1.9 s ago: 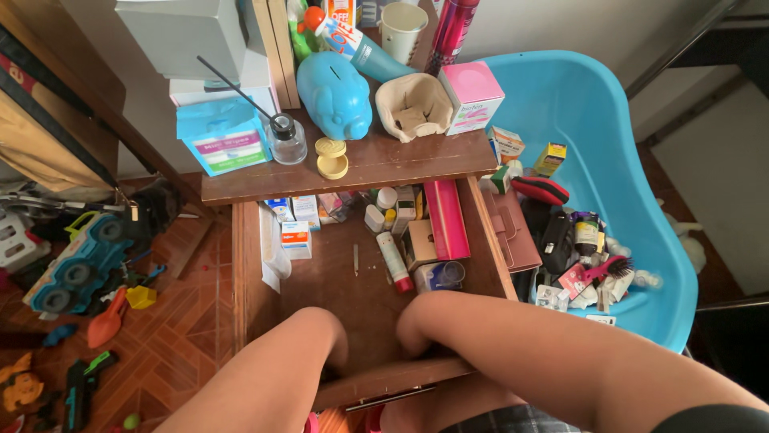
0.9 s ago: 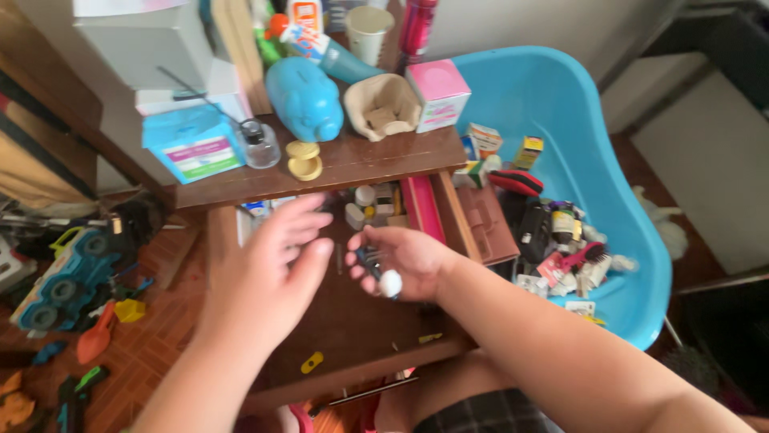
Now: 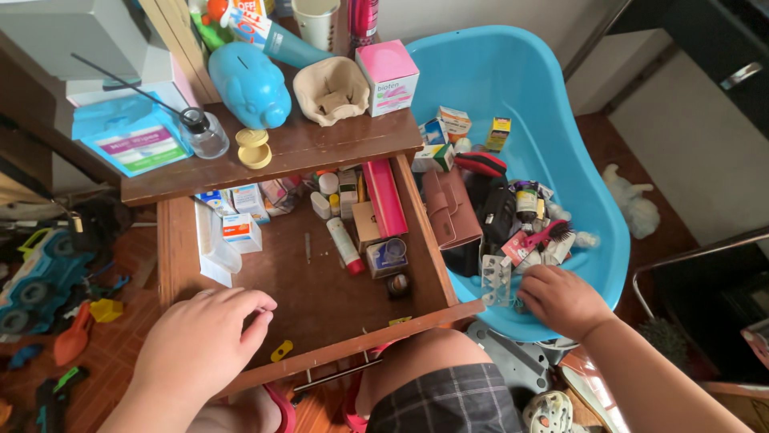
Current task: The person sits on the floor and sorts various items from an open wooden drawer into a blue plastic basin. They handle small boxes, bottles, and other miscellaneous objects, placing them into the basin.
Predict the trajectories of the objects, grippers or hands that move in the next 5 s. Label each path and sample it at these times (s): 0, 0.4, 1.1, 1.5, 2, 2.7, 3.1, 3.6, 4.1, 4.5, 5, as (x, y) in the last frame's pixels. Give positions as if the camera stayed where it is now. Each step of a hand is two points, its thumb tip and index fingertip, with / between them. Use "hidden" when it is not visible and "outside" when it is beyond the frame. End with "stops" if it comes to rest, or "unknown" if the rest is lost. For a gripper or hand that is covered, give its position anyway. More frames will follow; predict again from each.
small round dark glass bottle: (398, 285) (398, 285) hidden hidden (487, 185) (560, 237) (547, 241) stops
long bright pink box: (384, 197) (384, 197) (384, 197) (384, 197) (384, 197) (384, 197) (384, 197) (384, 197) (384, 197) (384, 197) (377, 181)
left hand: (268, 317)/(266, 304) (265, 319)/(266, 309) (253, 322)/(248, 320) (256, 321)/(251, 318) (260, 317)/(258, 310) (253, 320)/(251, 312) (261, 316)/(254, 311) (264, 317)/(259, 308) (261, 326)/(256, 320) stops
right hand: (522, 296)/(525, 289) (471, 274)/(467, 255) (396, 324)/(393, 317) (392, 329)/(389, 322) (500, 180)/(464, 171) (570, 223)/(569, 215) (571, 226)/(557, 209) (569, 200)/(566, 185) (382, 287)/(371, 284) (377, 274)/(368, 257) (411, 259)/(374, 215)

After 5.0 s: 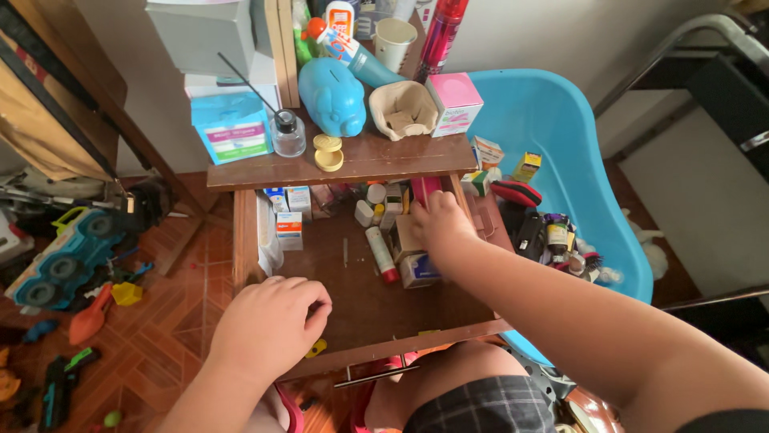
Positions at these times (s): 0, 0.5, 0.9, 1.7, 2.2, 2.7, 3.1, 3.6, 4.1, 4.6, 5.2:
long bright pink box: (427, 192) (424, 201) (537, 220) (626, 229) (648, 216) (583, 229) stops
small clear plastic cup: (432, 257) (432, 257) (432, 257) (432, 257) (432, 257) (432, 257) (421, 259) (403, 261) (445, 234) (597, 238) (597, 250)
left hand: (323, 309)/(318, 305) (325, 310)/(321, 304) (330, 306)/(323, 299) (307, 315)/(304, 308) (306, 314)/(303, 306) (315, 311)/(309, 305) (327, 304)/(321, 296) (327, 304)/(323, 298) stops
right hand: (451, 269)/(419, 224) (447, 264)/(424, 229) (589, 244)/(574, 220) (644, 241)/(648, 217) (643, 220)/(659, 197) (610, 246)/(613, 213) (457, 253)/(449, 243) (417, 272)/(399, 252) (462, 246)/(449, 219) (594, 237)/(602, 223) (507, 226)/(495, 209)

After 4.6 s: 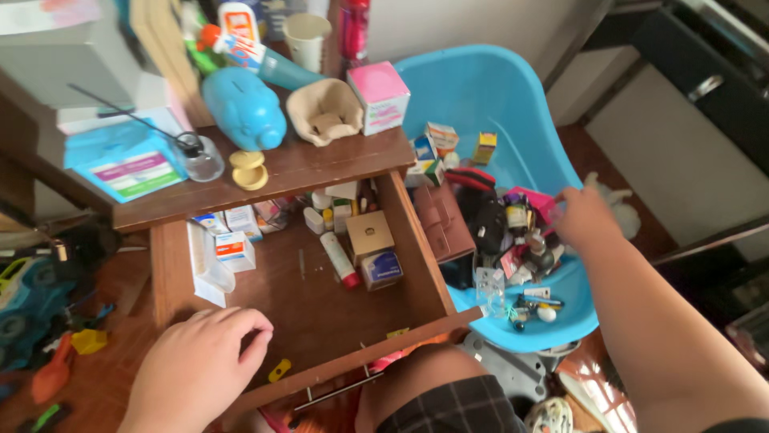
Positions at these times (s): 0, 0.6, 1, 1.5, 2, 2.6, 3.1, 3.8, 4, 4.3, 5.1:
small clear plastic cup: (555, 214) (552, 230) stops
black and gold perfume box: (369, 233) (369, 233) (354, 243) (348, 250) (313, 306) (322, 311) (324, 311) (321, 300) (289, 303) (302, 323) (323, 332)
left hand: (266, 337)/(260, 328) (263, 338)/(260, 330) (258, 339)/(256, 334) (260, 337)/(257, 328) (296, 368)/(258, 267) (306, 344)/(287, 292) (309, 345)/(290, 292) (298, 345)/(265, 272) (297, 342)/(245, 269) (284, 359)/(266, 290) (296, 371)/(294, 293)
right hand: (551, 215)/(558, 199) (449, 222)/(434, 206) (367, 257)/(345, 232) (356, 281)/(333, 223) (349, 306)/(325, 248) (351, 285)/(335, 280) (353, 285)/(339, 278) (366, 276)/(381, 267) (347, 331)/(352, 321) (334, 340)/(305, 278) (344, 280)/(345, 240)

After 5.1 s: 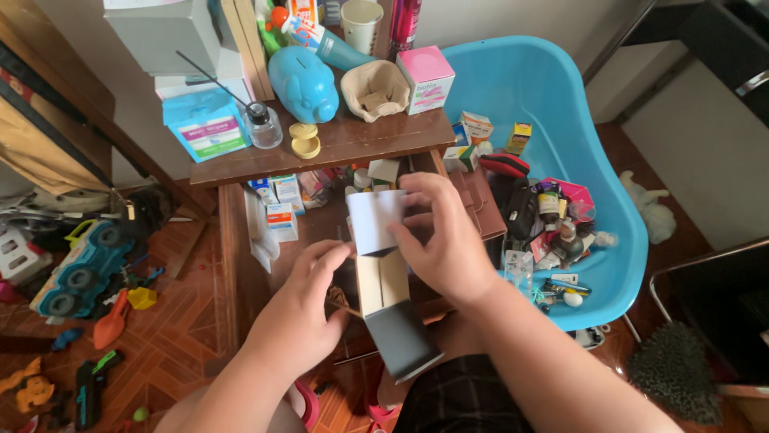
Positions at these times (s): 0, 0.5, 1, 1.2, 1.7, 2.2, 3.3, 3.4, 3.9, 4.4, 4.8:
black and gold perfume box: (370, 281) (355, 269) (347, 267) (347, 265) (355, 270) (361, 266) (360, 265) (364, 266) (365, 273) (367, 278) (351, 262)
perfume bottle with orange faceted cap: hidden hidden hidden hidden hidden (412, 232) (420, 230) (420, 227) (386, 220) hidden hidden
left hand: (345, 314)/(349, 243) (337, 302)/(321, 232) (332, 294)/(316, 234) (339, 296)/(317, 236) (337, 300)/(330, 234) (354, 301)/(331, 232) (361, 299)/(332, 233) (363, 302)/(338, 233) (349, 279)/(334, 228) (343, 278)/(338, 235) (323, 258)/(323, 226)
right hand: (394, 232)/(398, 196) (405, 256)/(378, 235) (384, 293)/(343, 298) (377, 284)/(350, 276) (385, 269)/(373, 244) (409, 246)/(395, 220) (410, 251)/(411, 210) (409, 251)/(406, 214) (384, 240)/(379, 210) (397, 245)/(377, 218) (397, 226)/(375, 207)

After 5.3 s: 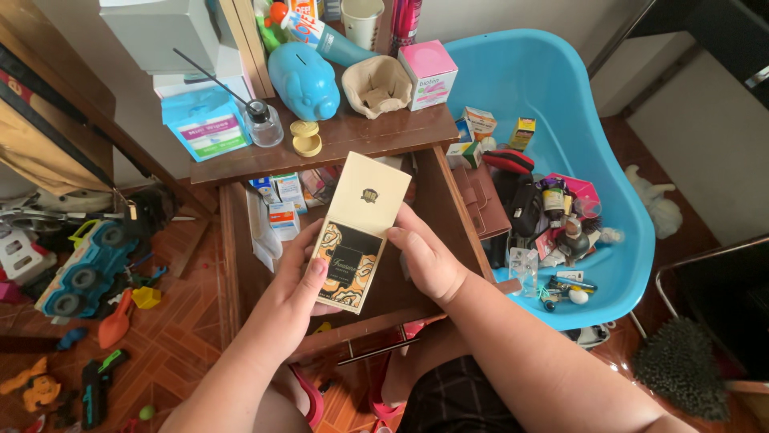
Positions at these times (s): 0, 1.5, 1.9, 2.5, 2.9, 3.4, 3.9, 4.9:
black and gold perfume box: (350, 263) (362, 273) (358, 271) (357, 272) (352, 267) (355, 271) (371, 286) (357, 282)
left hand: (319, 257)/(325, 224) (333, 263)/(336, 232) (326, 258)/(339, 233) (324, 256)/(338, 232) (318, 252)/(335, 228) (318, 274)/(320, 225) (345, 293)/(346, 241) (317, 268)/(344, 239)
right hand: (395, 233)/(364, 203) (416, 237)/(385, 227) (400, 245)/(375, 239) (394, 245)/(381, 206) (393, 234)/(414, 176) (401, 240)/(394, 201) (395, 279)/(376, 212) (375, 236)/(380, 206)

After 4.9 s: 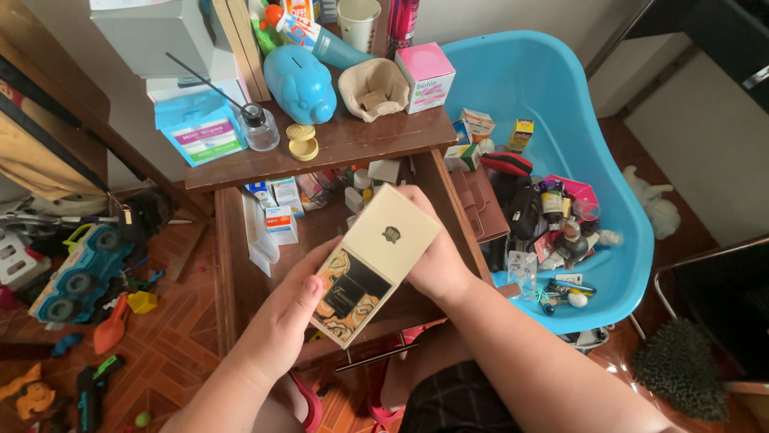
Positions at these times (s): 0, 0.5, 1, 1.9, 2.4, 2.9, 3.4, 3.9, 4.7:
black and gold perfume box: (354, 289) (362, 271) (350, 260) (357, 265) (356, 264) (358, 244) (574, 130) (554, 153) (521, 136)
left hand: (314, 275)/(342, 245) (351, 300)/(323, 235) (341, 307)/(325, 237) (346, 311)/(330, 244) (343, 309)/(340, 251) (356, 299)/(321, 228) (361, 292)/(344, 254) (373, 305)/(361, 291) (358, 260)/(366, 249)
right hand: (373, 243)/(378, 212) (411, 211)/(386, 197) (394, 227)/(385, 225) (394, 231)/(388, 222) (392, 233)/(387, 212) (374, 277)/(387, 180) (563, 151)/(603, 126) (560, 179)/(566, 166) (411, 259)/(402, 237)

